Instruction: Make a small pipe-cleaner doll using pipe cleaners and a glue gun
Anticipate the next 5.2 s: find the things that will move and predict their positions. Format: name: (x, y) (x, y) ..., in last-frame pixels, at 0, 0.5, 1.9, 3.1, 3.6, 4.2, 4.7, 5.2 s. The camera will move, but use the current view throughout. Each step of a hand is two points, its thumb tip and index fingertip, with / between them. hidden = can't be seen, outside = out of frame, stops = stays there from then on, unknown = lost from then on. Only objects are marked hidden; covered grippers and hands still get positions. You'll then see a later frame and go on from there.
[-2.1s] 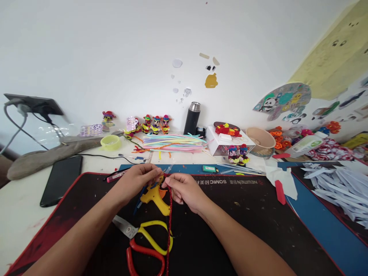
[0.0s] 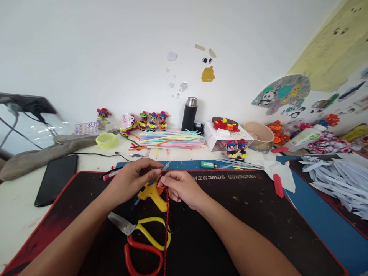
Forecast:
left hand: (162, 170)/(162, 170) (161, 176)/(159, 183) (159, 182)/(153, 187) (161, 174)/(155, 181) (162, 175)/(157, 181) (159, 169)/(153, 176) (159, 168)/(153, 174) (156, 164)/(150, 171)
right hand: (159, 177)/(160, 187) (159, 178)/(160, 187) (158, 182)/(157, 191) (156, 180)/(157, 189) (156, 181)/(157, 190) (156, 179)/(156, 189) (154, 184)/(155, 195) (156, 180)/(156, 192)

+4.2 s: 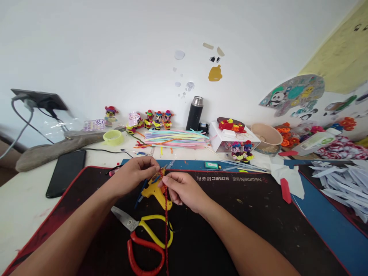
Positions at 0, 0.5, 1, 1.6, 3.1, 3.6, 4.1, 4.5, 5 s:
red glittery pipe cleaner: (167, 221) (163, 221) (165, 219) (169, 218) (166, 213) (181, 213) (161, 215) (171, 217) (159, 219)
left hand: (163, 167)/(157, 174) (164, 167)/(157, 172) (161, 162)/(155, 169) (161, 164)/(155, 171) (159, 159)/(153, 166) (160, 160)/(153, 168) (160, 161)/(154, 168) (160, 163)/(155, 169) (161, 165)/(155, 172)
right hand: (160, 177)/(160, 187) (158, 182)/(159, 193) (160, 178)/(160, 190) (157, 184)/(163, 195) (161, 175)/(161, 189) (158, 178)/(165, 192) (158, 179)/(160, 192) stops

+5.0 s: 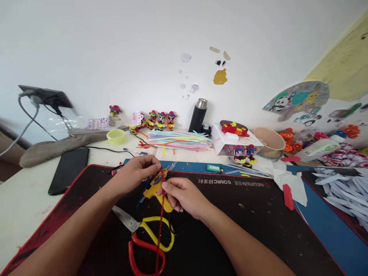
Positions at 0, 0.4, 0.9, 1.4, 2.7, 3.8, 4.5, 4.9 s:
red glittery pipe cleaner: (161, 221) (172, 220) (163, 220) (181, 223) (182, 220) (173, 219) (178, 221) (175, 218)
right hand: (160, 182)/(160, 195) (162, 178)/(163, 193) (163, 177)/(160, 192) (161, 180)/(165, 195) (164, 176)/(167, 191) stops

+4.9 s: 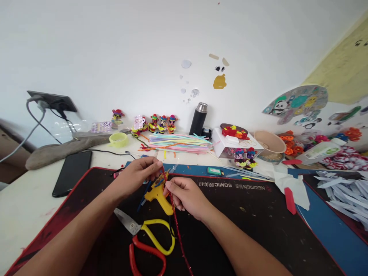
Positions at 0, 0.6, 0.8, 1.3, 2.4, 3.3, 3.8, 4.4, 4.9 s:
left hand: (166, 162)/(159, 173) (164, 161)/(158, 173) (162, 161)/(156, 172) (161, 171)/(155, 176) (166, 172)/(160, 177) (168, 175)/(162, 179) (168, 172)/(161, 179) (166, 176)/(163, 174) (166, 175)/(162, 176)

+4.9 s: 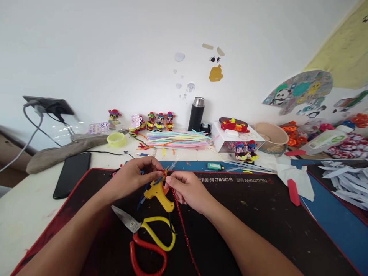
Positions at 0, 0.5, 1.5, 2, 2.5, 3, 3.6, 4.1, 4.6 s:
red glittery pipe cleaner: (181, 219) (180, 219) (200, 198) (193, 162) (194, 161) (196, 161) (195, 161) (196, 163) (195, 165)
left hand: (163, 172)/(160, 174) (163, 171)/(161, 171) (159, 163)/(155, 165) (167, 169)/(161, 172) (166, 171)/(164, 170) (169, 172)/(164, 177) (170, 172)/(165, 178) (168, 171)/(164, 176) (165, 171)/(162, 176)
right hand: (164, 177)/(167, 189) (164, 177)/(167, 189) (166, 174)/(160, 182) (170, 167)/(170, 176) (174, 165)/(175, 175) (172, 166)/(171, 176) (171, 167)/(170, 175) (171, 168)/(174, 180) (171, 172)/(167, 172)

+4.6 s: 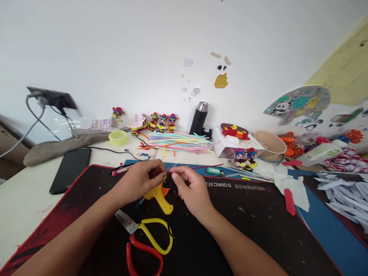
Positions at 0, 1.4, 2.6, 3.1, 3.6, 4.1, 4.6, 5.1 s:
left hand: (167, 173)/(163, 177) (169, 178)/(167, 182) (167, 180)/(166, 182) (167, 180)/(168, 182) (167, 180)/(167, 182) (167, 181)/(167, 182) (165, 177)/(162, 175) (164, 175)/(159, 180)

